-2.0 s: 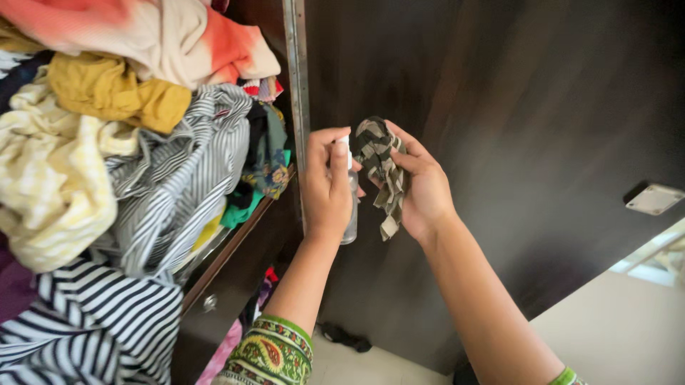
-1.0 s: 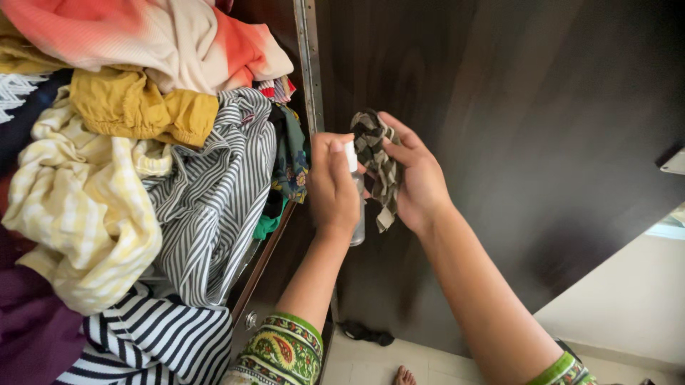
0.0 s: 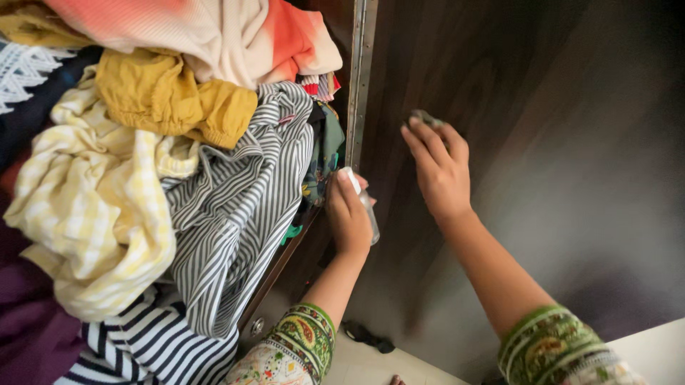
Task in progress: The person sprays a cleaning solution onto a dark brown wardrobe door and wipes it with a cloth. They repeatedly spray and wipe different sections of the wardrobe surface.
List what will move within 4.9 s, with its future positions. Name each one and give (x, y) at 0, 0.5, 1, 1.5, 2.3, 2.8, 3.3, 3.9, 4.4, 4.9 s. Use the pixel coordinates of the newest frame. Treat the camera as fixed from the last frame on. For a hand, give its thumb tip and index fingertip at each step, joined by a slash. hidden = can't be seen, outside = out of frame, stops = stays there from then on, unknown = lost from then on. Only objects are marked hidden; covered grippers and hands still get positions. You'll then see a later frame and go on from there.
small clear spray bottle with white nozzle: (365, 203) (370, 192) (411, 178) (440, 174) (502, 167) (523, 175) (570, 175) (622, 179) (642, 176) (627, 182)
dark and beige checked cloth: (426, 121) (429, 181) (453, 134) (575, 135) (670, 139) outside (661, 195) outside outside outside
left hand: (342, 174)/(362, 183) (346, 163)/(365, 171) (390, 145)/(408, 155) (419, 137)/(435, 150) (488, 129)/(500, 147) (511, 134)/(521, 152) (560, 132)/(569, 151) (616, 131)/(623, 152) (641, 126)/(643, 149) (623, 133)/(627, 156)
right hand: (418, 155)/(404, 132) (427, 204)/(415, 183) (453, 163)/(449, 137) (544, 161)/(573, 124) (627, 159)/(675, 131) (667, 199)/outside (639, 207)/(679, 181) outside outside outside

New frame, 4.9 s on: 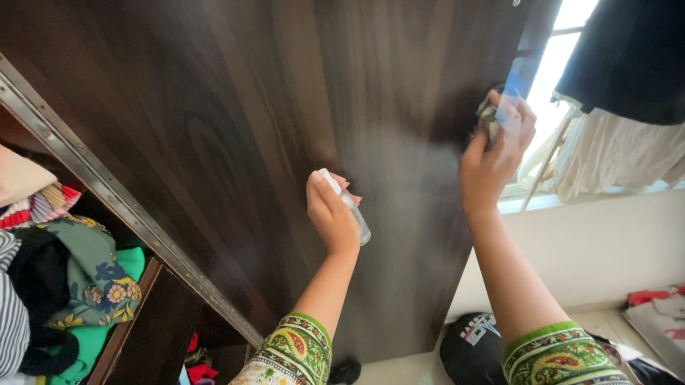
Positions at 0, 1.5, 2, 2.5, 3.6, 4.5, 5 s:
small clear spray bottle with white nozzle: (350, 204) (224, 319) (217, 326) (231, 324) (229, 373) (235, 345) (236, 323)
dark and beige checked cloth: (491, 118) (237, 253) (237, 285) (257, 288) (240, 270) (253, 244) (296, 276)
left hand: (315, 175)/(341, 184) (205, 296)/(193, 279) (203, 298)/(197, 280) (220, 300)/(212, 280) (231, 351)/(219, 343) (240, 331)/(236, 326) (241, 309)/(239, 305)
right hand: (485, 136)/(493, 100) (252, 260)/(233, 247) (235, 266)/(222, 253) (256, 270)/(240, 260) (255, 291)/(231, 278) (269, 268)/(246, 255) (308, 293)/(290, 282)

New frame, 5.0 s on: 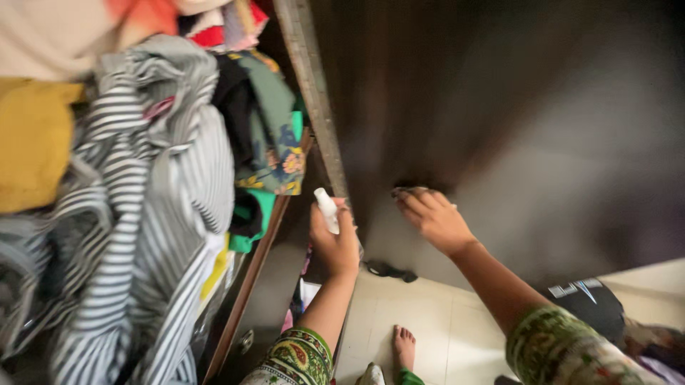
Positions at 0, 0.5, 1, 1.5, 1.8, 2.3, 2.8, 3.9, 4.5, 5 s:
small clear spray bottle with white nozzle: (336, 222) (354, 205) (348, 181) (363, 178) (373, 180) (393, 172) (420, 165) (472, 156) (477, 152) (476, 145)
dark and beige checked cloth: (409, 192) (424, 133) (450, 181) (453, 168) (474, 199) (518, 127) (522, 196) (605, 179) (585, 155) (594, 189)
left hand: (343, 210)/(342, 204) (362, 189)/(359, 181) (358, 166)/(356, 158) (374, 164)/(372, 156) (384, 165)/(382, 157) (403, 159)/(402, 151) (433, 153)/(432, 145) (482, 135)/(479, 129) (487, 132)/(483, 125) (492, 128)/(488, 122)
right hand: (417, 216)/(399, 197) (424, 159)/(424, 128) (470, 171)/(488, 173) (457, 163)/(479, 160) (502, 190)/(511, 198) (511, 130)/(535, 119) (543, 192)/(558, 199) (628, 169)/(644, 171) (580, 156)/(605, 149) (623, 179)/(635, 181)

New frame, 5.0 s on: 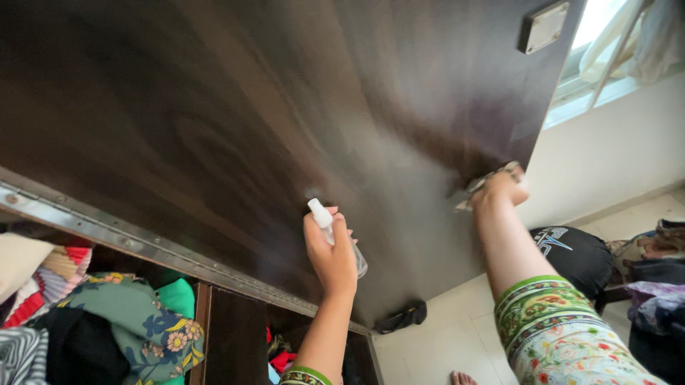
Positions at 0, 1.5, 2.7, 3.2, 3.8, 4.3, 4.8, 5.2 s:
small clear spray bottle with white nozzle: (335, 236) outside outside (256, 353) (277, 334) (284, 323) (294, 324) (287, 327)
dark and beige checked cloth: (487, 184) (338, 362) (319, 344) (283, 283) (296, 272) (335, 279) (320, 270) (370, 270)
left hand: (338, 216)/(335, 209) outside/(294, 364) (269, 382)/(248, 365) (261, 335)/(243, 324) (274, 312)/(260, 301) (284, 307)/(269, 296) (291, 304)/(279, 293) (285, 307)/(271, 296)
right hand: (502, 166)/(511, 161) (342, 336)/(327, 311) (322, 329)/(320, 314) (296, 273)/(299, 269) (314, 259)/(315, 256) (346, 263)/(355, 263) (326, 262)/(337, 259) (381, 256)/(384, 252)

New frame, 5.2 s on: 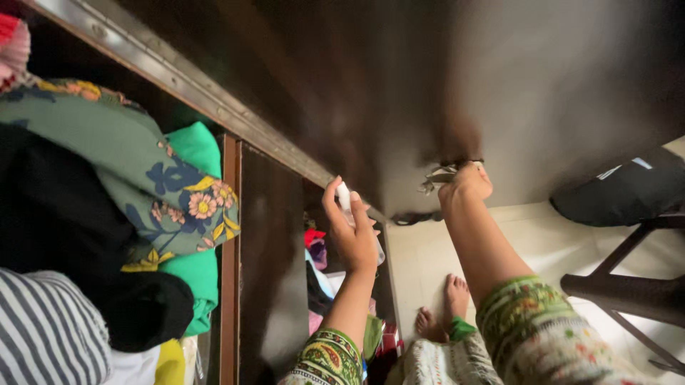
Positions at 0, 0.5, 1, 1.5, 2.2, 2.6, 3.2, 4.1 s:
small clear spray bottle with white nozzle: (356, 219) (369, 214) (391, 211) (407, 210) (446, 200) (461, 200) (496, 198) (568, 200)
dark and beige checked cloth: (445, 174) (411, 181) (494, 181) (459, 196) (505, 185) (563, 186) (520, 196) (540, 199)
left hand: (356, 195)/(339, 179) (370, 191)/(354, 173) (401, 192)/(387, 174) (414, 190)/(401, 170) (457, 182)/(447, 160) (474, 188)/(467, 166) (513, 189)/(510, 164) (588, 195)/(590, 169)
right hand: (464, 160)/(469, 156) (426, 172)/(443, 168) (516, 175)/(526, 179) (480, 187)/(491, 188) (515, 180)/(531, 177) (584, 179)/(595, 178) (536, 189)/(548, 186) (555, 198)/(570, 196)

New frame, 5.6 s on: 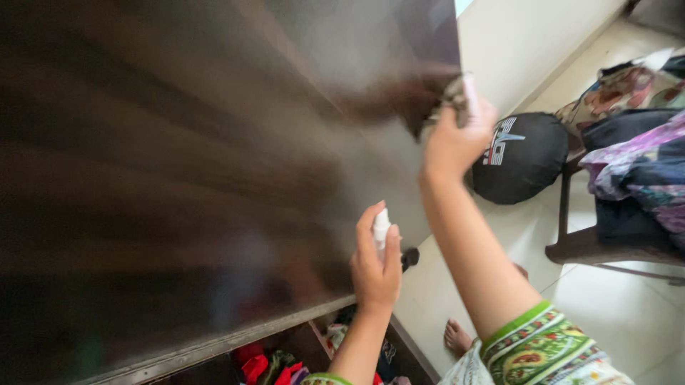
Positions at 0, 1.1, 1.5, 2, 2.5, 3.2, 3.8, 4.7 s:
small clear spray bottle with white nozzle: (383, 242) outside outside outside outside outside outside outside
dark and beige checked cloth: (449, 104) (349, 264) outside outside outside outside (224, 367) (259, 341)
left hand: (392, 229)/(378, 207) (234, 378)/(224, 334) outside outside outside outside outside outside
right hand: (446, 103)/(461, 79) (331, 250)/(319, 220) (328, 372)/(296, 347) outside outside outside (234, 355)/(244, 344) (269, 329)/(271, 324)

